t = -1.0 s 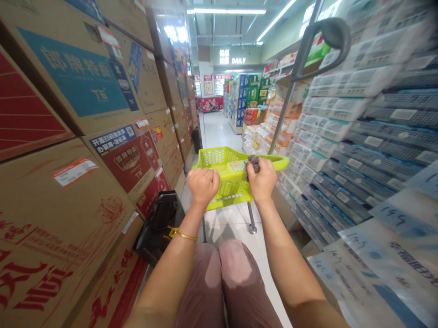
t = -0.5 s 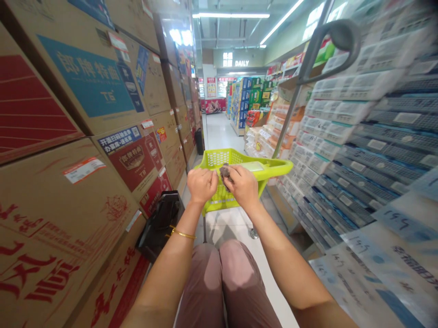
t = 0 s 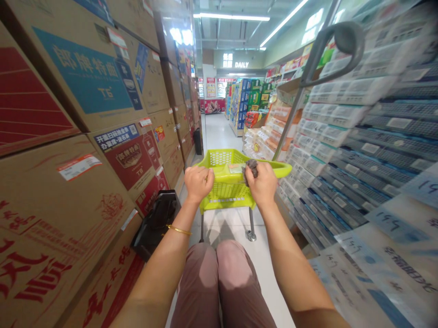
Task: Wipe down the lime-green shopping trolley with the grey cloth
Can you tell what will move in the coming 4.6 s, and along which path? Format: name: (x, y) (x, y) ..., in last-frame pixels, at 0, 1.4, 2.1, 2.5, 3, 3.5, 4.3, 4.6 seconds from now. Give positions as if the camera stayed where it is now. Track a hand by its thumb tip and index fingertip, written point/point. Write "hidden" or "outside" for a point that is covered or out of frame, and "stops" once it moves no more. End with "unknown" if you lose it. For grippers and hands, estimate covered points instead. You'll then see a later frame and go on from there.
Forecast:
grey cloth: (251, 168) (224, 172) (244, 169) (221, 172) (249, 166) (235, 166) (266, 171) (246, 169)
left hand: (212, 169)/(209, 181) (210, 171)/(207, 182) (211, 171)/(208, 182) (210, 171)/(207, 183) (207, 168)/(204, 181) (222, 166)/(223, 164) (231, 171)/(231, 167) (233, 171)/(233, 167)
right hand: (248, 167)/(250, 167) (218, 177)/(219, 177) (242, 171)/(242, 171) (218, 176)/(217, 175) (249, 171)/(248, 170) (234, 170)/(234, 170) (262, 177)/(260, 175) (244, 172)/(242, 171)

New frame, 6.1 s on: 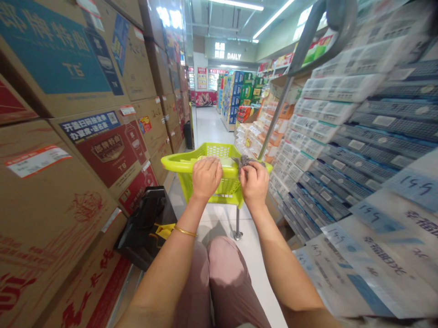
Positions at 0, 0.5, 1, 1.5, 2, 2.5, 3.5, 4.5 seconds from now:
grey cloth: (245, 163) (231, 162) (249, 163) (232, 163) (260, 164) (255, 162) (243, 171) (238, 170)
left hand: (220, 165)/(222, 161) (224, 164)/(225, 161) (220, 164)/(222, 161) (220, 163)/(222, 162) (223, 163)/(224, 164) (217, 162)/(220, 163) (232, 171)/(232, 177) (232, 170)/(232, 178)
right hand: (242, 171)/(242, 170) (232, 167)/(231, 166) (248, 168)/(248, 167) (227, 170)/(225, 168) (260, 166)/(259, 165) (256, 166)/(256, 167) (247, 175)/(245, 174) (241, 175)/(240, 175)

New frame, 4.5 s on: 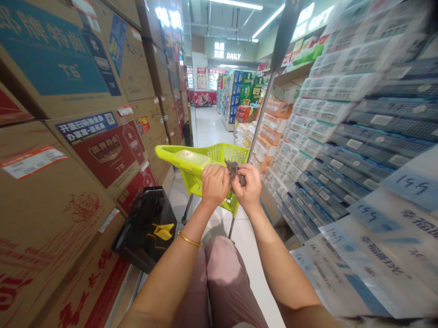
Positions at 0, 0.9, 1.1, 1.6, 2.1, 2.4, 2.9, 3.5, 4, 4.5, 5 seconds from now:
lime-green shopping trolley: (216, 175) (215, 176) (215, 175) (214, 175) (215, 175) (216, 174) (226, 172) (235, 169) (238, 171) (237, 174) (237, 176)
grey cloth: (234, 170) (236, 172) (233, 174) (247, 167) (234, 174) (243, 169) (245, 168) (234, 173) (230, 164) (225, 173) (224, 175)
left hand: (227, 171)/(229, 178) (227, 170)/(227, 178) (228, 172)/(227, 179) (226, 170)/(227, 176) (227, 170)/(228, 179) (229, 169)/(230, 177) (224, 164)/(225, 173) (226, 165)/(224, 171) (224, 170)/(220, 176) (218, 170)/(213, 177) (215, 171)/(211, 177)
right hand: (237, 175)/(236, 175) (237, 177)/(237, 177) (232, 179)/(231, 179) (251, 171)/(250, 172) (233, 179)/(233, 180) (247, 173)/(246, 174) (247, 171)/(247, 172) (232, 177)/(232, 177) (228, 168)/(228, 164) (221, 181)/(221, 179) (222, 180)/(222, 176)

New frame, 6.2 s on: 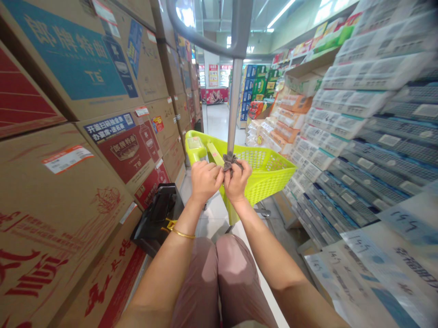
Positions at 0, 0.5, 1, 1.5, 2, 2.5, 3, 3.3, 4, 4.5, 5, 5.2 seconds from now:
lime-green shopping trolley: (246, 174) (246, 173) (246, 173) (246, 173) (242, 184) (245, 188) (249, 184) (248, 183) (245, 183) (245, 182) (250, 187) (251, 184)
grey cloth: (231, 162) (232, 190) (229, 162) (229, 181) (212, 172) (211, 174) (220, 175) (226, 175) (222, 173) (220, 159) (221, 96) (220, 106)
left hand: (224, 170)/(220, 175) (223, 169)/(221, 173) (222, 169)/(219, 174) (218, 169)/(216, 175) (202, 170)/(200, 180) (207, 171)/(203, 180) (225, 179)/(210, 182) (228, 179)/(214, 183) (224, 177)/(213, 184) (212, 170)/(213, 178) (205, 95)/(209, 84) (215, 93)/(212, 82)
right hand: (228, 171)/(228, 166) (231, 194)/(230, 191) (226, 168)/(226, 164) (227, 187)/(225, 183) (209, 177)/(207, 172) (208, 183)/(209, 174) (237, 169)/(242, 160) (264, 158)/(266, 163) (226, 185)/(229, 169) (221, 169)/(227, 152) (220, 93)/(222, 82) (216, 111)/(214, 103)

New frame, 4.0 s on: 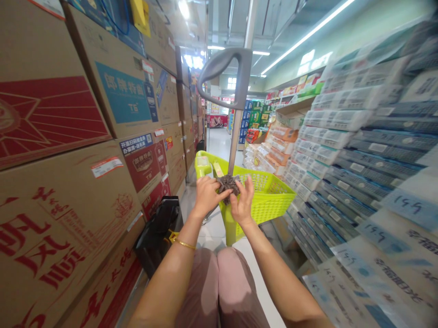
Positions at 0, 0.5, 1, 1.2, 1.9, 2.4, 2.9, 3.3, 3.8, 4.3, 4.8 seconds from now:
grey cloth: (228, 185) (226, 173) (231, 130) (230, 136) (228, 141) (225, 140) (227, 152) (227, 129) (226, 168) (229, 147) (227, 159)
left hand: (229, 188)/(219, 194) (221, 181)/(220, 189) (223, 130)/(224, 122) (228, 129)/(226, 121) (220, 145)/(224, 136) (219, 149)/(225, 150) (220, 173)/(222, 173) (220, 175)/(224, 176) (217, 185)/(218, 186) (220, 187)/(218, 190) (221, 189)/(220, 191)
right hand: (231, 194)/(234, 181) (227, 181)/(232, 168) (231, 128)/(233, 121) (227, 139)/(226, 134) (225, 140)/(224, 138) (226, 135)/(224, 136) (225, 145)/(225, 144) (223, 124)/(227, 119) (223, 170)/(223, 165) (228, 139)/(229, 137) (226, 158)/(228, 154)

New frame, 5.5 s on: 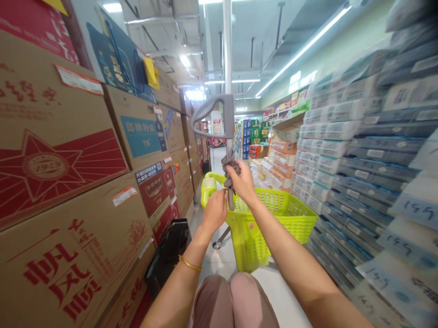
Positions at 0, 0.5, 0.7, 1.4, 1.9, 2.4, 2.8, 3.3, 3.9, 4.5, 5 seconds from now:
grey cloth: (230, 169) (230, 165) (230, 179) (229, 149) (229, 174) (231, 184) (230, 137) (230, 179) (230, 202) (242, 215) (242, 216)
left hand: (226, 196)/(228, 195) (225, 181)/(231, 182) (226, 188)/(231, 190) (222, 166)/(228, 159) (227, 184)/(228, 182) (226, 192)/(229, 195) (225, 152)/(230, 154) (228, 190)/(227, 190) (226, 209)/(226, 209) (227, 208)/(226, 202) (231, 209)/(226, 202)
right hand: (228, 166)/(228, 162) (229, 163)/(228, 162) (230, 177)/(228, 176) (228, 148)/(228, 153) (229, 175)/(229, 178) (230, 187)/(229, 191) (228, 138)/(228, 146) (228, 182)/(228, 186) (229, 210)/(228, 199) (233, 221)/(229, 213) (245, 217)/(242, 211)

